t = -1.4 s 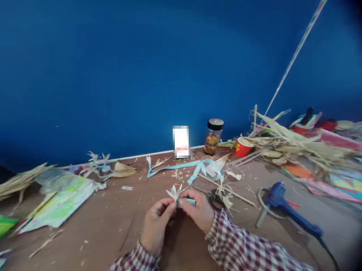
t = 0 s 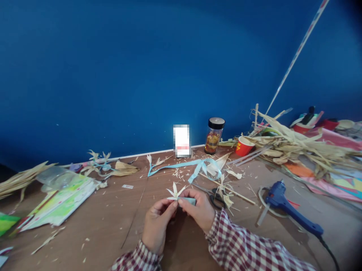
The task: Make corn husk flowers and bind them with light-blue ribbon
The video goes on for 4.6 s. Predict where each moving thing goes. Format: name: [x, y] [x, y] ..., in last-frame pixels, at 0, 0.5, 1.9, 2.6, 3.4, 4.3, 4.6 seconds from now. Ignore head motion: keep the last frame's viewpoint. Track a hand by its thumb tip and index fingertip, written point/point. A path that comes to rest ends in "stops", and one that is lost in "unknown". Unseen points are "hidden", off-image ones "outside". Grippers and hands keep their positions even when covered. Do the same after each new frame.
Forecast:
small corn husk flower on a stem: [176, 194] [175, 195] [174, 195] [173, 197] [173, 197] [168, 196] [165, 194]
left hand: [177, 203]/[177, 201] [177, 204]/[176, 202] [177, 204]/[177, 203] [176, 203]/[174, 204] [177, 204]/[174, 202] [174, 203]/[173, 202] [172, 201]/[169, 200]

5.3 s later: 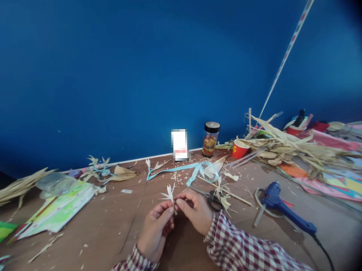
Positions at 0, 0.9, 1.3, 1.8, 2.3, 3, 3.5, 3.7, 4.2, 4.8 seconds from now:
small corn husk flower on a stem: [170, 196] [171, 197] [174, 199] [175, 199] [175, 198] [178, 195] [178, 194] [177, 196] [176, 198] [170, 195]
left hand: [175, 207]/[173, 205] [177, 208]/[178, 207] [178, 209]/[181, 211] [178, 210]/[181, 212] [179, 210]/[181, 214] [181, 211]/[184, 215] [173, 204]/[180, 212] [172, 205]/[176, 207] [179, 209]/[181, 212] [175, 206]/[174, 205]
right hand: [178, 200]/[174, 201] [178, 199]/[175, 203] [175, 204]/[176, 204] [175, 205]/[177, 207] [175, 204]/[177, 207] [177, 200]/[179, 203] [177, 200]/[178, 201] [177, 201]/[179, 203] [176, 204]/[178, 206] [220, 238]/[214, 224]

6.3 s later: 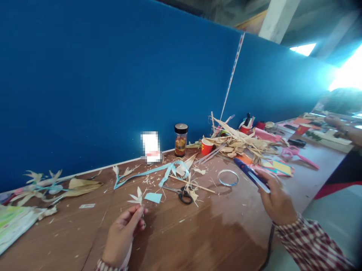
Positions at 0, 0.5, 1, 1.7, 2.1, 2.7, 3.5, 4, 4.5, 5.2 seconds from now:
small corn husk flower on a stem: [139, 199] [139, 199] [129, 196] [125, 195] [131, 194] stops
blue hot glue gun: [251, 172] [255, 154] [216, 170] [165, 191] [162, 197] stops
left hand: [144, 210]/[144, 208] [144, 209]/[144, 208] [137, 207]/[135, 205] [131, 204]/[131, 205] [134, 205]/[135, 205] stops
right hand: [259, 183]/[256, 170] [246, 165]/[252, 162] unknown

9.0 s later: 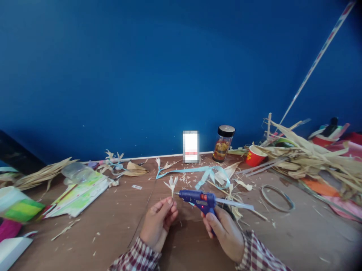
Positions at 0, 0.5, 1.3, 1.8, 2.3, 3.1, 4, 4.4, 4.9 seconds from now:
small corn husk flower on a stem: [172, 186] [173, 187] [173, 187] [170, 184] [169, 184] [167, 185] [178, 189] stops
blue hot glue gun: [202, 201] [202, 201] [202, 201] [248, 203] [262, 203] [288, 204] stops
left hand: [173, 200]/[172, 199] [172, 201]/[172, 200] [172, 202]/[172, 200] [168, 201]/[169, 197] [169, 200]/[170, 198] [170, 198]/[168, 197] [177, 206]/[174, 192] [179, 207]/[178, 197] [178, 205]/[177, 195]
right hand: [207, 212]/[202, 217] [207, 212]/[202, 217] [208, 213]/[202, 218] [256, 214]/[254, 202] unknown

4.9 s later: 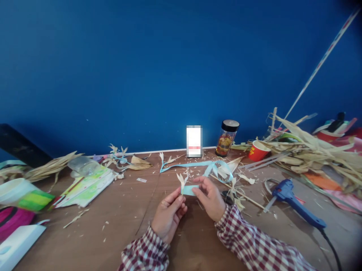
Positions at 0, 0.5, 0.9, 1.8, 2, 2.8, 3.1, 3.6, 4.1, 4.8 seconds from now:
left hand: [183, 197]/[181, 187] [183, 198]/[182, 188] [183, 197]/[182, 188] [182, 197]/[181, 188] [184, 197]/[183, 189] [186, 199]/[184, 190] [187, 199]/[181, 190] [185, 198]/[183, 192] [184, 198]/[178, 195] [187, 200]/[182, 196]
right hand: [195, 188]/[194, 182] [194, 188]/[195, 181] [195, 188]/[195, 181] [195, 187]/[194, 182] [193, 188]/[194, 188] [193, 190]/[194, 187] [193, 189]/[195, 186] [202, 176]/[194, 181] [186, 198]/[185, 195] [187, 198]/[186, 198]

